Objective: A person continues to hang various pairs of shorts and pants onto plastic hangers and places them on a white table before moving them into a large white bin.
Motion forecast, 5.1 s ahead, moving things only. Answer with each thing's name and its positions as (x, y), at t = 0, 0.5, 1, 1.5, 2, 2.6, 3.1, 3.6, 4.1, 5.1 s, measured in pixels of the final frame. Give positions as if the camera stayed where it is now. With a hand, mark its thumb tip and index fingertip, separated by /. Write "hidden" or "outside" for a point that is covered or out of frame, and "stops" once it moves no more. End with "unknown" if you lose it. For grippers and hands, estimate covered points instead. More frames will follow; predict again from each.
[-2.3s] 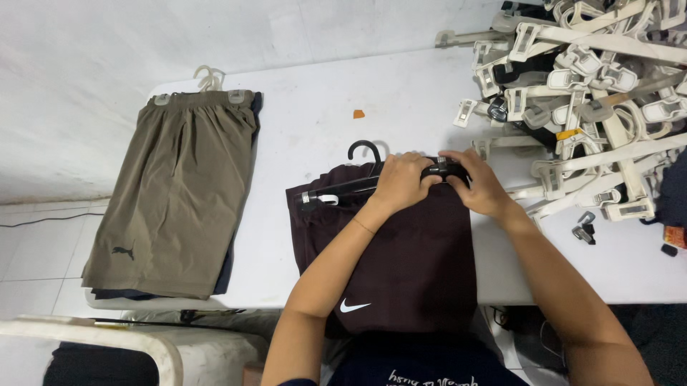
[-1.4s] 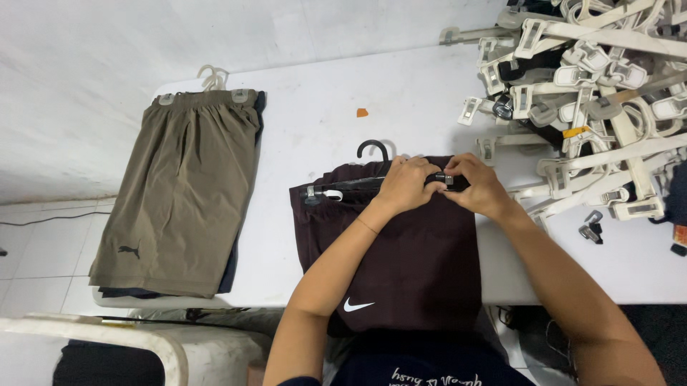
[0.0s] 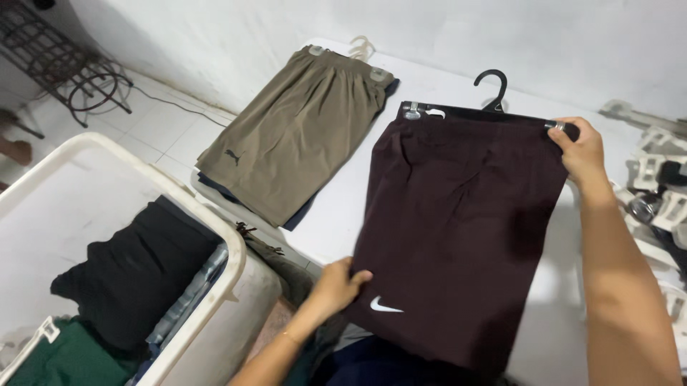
maroon Nike shorts: (456, 236) (380, 202) (311, 135) (304, 131) (307, 127) (307, 125) (305, 117) (303, 125) (309, 133) (309, 133)
black clip hanger: (488, 115) (409, 89) (370, 48) (350, 51) stops
left hand: (369, 274)/(363, 268) (293, 260)/(279, 261) (195, 151)/(188, 154) (211, 171)/(205, 173) (264, 170)/(238, 126) (267, 177)/(242, 135) (272, 182)/(237, 144) (304, 246)/(288, 228) (401, 239)/(405, 233) outside
right hand: (553, 131)/(555, 124) (458, 99)/(462, 93) (410, 63)/(417, 62) (386, 65)/(400, 65) (318, 60)/(329, 51) (270, 81)/(279, 70) (275, 150)/(277, 130) (288, 163)/(299, 133) (361, 260)/(359, 250) outside

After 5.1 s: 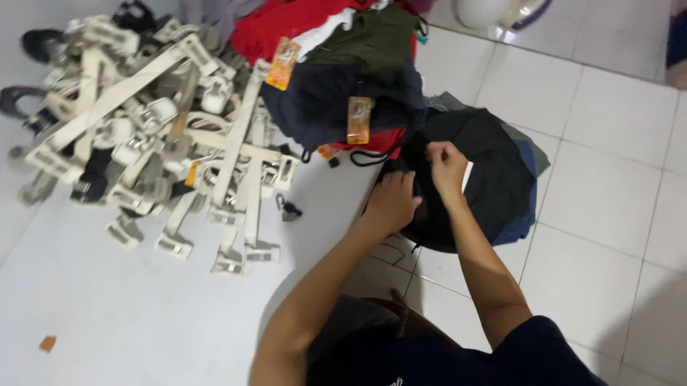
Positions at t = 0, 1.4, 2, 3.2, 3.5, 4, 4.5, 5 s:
black Puma shorts: (467, 177) (408, 226) (272, 329) outside outside outside outside outside
left hand: (420, 201)/(410, 173) (349, 263)/(356, 232) outside outside outside outside outside outside
right hand: (433, 146)/(429, 149) (480, 184)/(430, 178) (287, 213)/(256, 216) (108, 331)/(99, 319) (186, 324)/(202, 306) (167, 349)/(204, 304) (198, 365)/(207, 321) (200, 357)/(216, 311)

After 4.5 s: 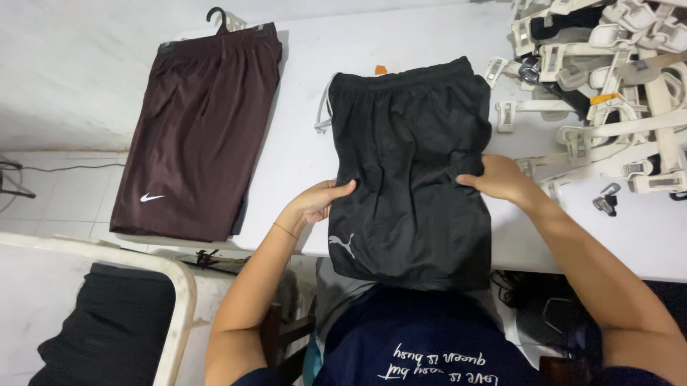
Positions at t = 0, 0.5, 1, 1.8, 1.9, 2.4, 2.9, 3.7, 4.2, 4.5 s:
left hand: (359, 183)/(361, 193) (319, 182)/(336, 205) (335, 214)/(343, 210) (313, 225)/(303, 236) (337, 235)/(317, 250) (335, 225)/(321, 231) (337, 186)/(324, 184) (342, 243)/(326, 220) (326, 192)/(307, 189) (311, 177)/(307, 176)
right hand: (453, 181)/(472, 171) (462, 181)/(487, 175) (427, 289)/(412, 227) (438, 277)/(422, 227) (445, 229)/(454, 197) (471, 230)/(473, 220) (461, 217)/(470, 196) (504, 309)/(485, 284) (448, 190)/(444, 179) (480, 191)/(486, 189)

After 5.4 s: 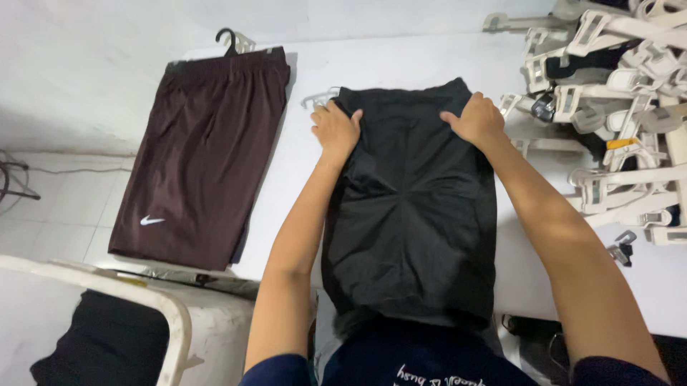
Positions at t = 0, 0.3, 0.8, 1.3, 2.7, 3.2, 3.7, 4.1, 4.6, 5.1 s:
left hand: (361, 113)/(333, 107) (347, 98)/(341, 101) (310, 291)/(330, 268) (495, 307)/(474, 287) (341, 246)/(323, 234) (350, 148)/(344, 142) (353, 148)/(356, 137) (359, 135)/(351, 80) (356, 136)/(357, 118) (347, 112)/(349, 103)
right hand: (445, 113)/(473, 108) (452, 102)/(460, 97) (509, 310)/(494, 293) (454, 118)/(477, 115) (363, 99)/(369, 94) (356, 137)/(365, 87) (363, 67)/(360, 66) (403, 54)/(413, 52) (362, 82)/(359, 92) (375, 111)/(380, 120)

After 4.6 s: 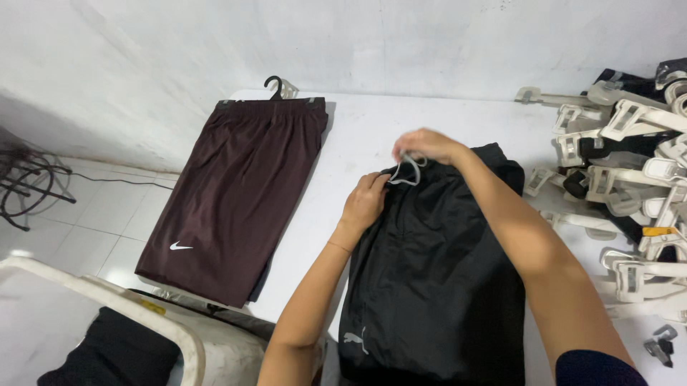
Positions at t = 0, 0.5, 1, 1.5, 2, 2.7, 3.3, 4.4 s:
black Puma shorts: (435, 268) (435, 268) (438, 267) (440, 270) (442, 275) (443, 286) (450, 297) (476, 282)
left hand: (384, 191)/(387, 175) (378, 168)/(380, 159) (385, 184)/(375, 175) (380, 153)/(373, 144) (398, 204)/(395, 187) (421, 264)/(417, 234) (381, 321)/(348, 295) (588, 242)/(585, 227)
right hand: (397, 145)/(392, 153) (405, 169)/(409, 177) (454, 170)/(470, 160) (484, 166)/(485, 149) (477, 208)/(510, 192) (451, 300)/(470, 263) outside/(467, 340) outside

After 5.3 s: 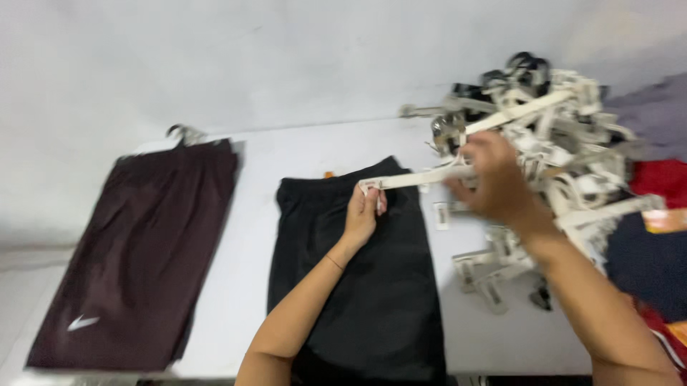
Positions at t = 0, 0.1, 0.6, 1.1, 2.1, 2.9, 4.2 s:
black Puma shorts: (360, 273) (360, 273) (341, 281) (338, 277) (330, 271) (342, 279) (359, 284)
white clip hanger: (435, 176) (437, 188) (386, 192) (373, 167) (338, 168) (336, 171) (336, 174)
left hand: (373, 187)/(378, 192) (361, 202)/(366, 205) (279, 185)/(275, 184) (288, 200)/(284, 187) (271, 197)/(257, 211) (273, 202)/(276, 205) (392, 160)/(392, 161)
right hand: (442, 181)/(459, 152) (381, 210)/(383, 184) (306, 203)/(307, 196) (295, 178)/(301, 172) (265, 193)/(273, 189) (379, 176)/(400, 155) (390, 195)/(395, 193)

